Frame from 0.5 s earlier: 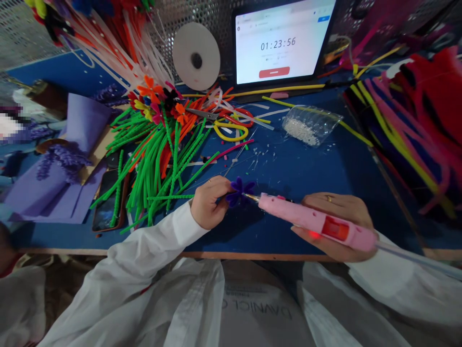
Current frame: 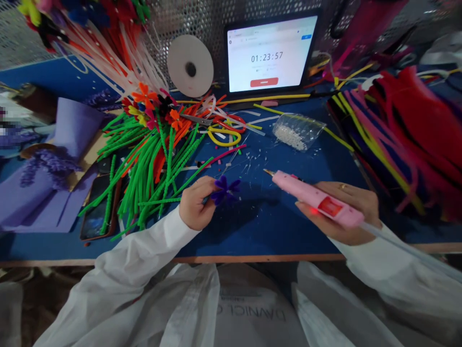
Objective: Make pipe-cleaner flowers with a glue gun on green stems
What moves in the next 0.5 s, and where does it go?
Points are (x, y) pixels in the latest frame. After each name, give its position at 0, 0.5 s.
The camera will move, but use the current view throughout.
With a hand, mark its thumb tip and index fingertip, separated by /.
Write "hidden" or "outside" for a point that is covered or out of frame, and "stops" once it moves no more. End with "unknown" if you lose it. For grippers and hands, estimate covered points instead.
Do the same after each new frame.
pink glue gun: (319, 201) (301, 181)
right hand: (299, 206)/(302, 198) (296, 206)/(288, 180)

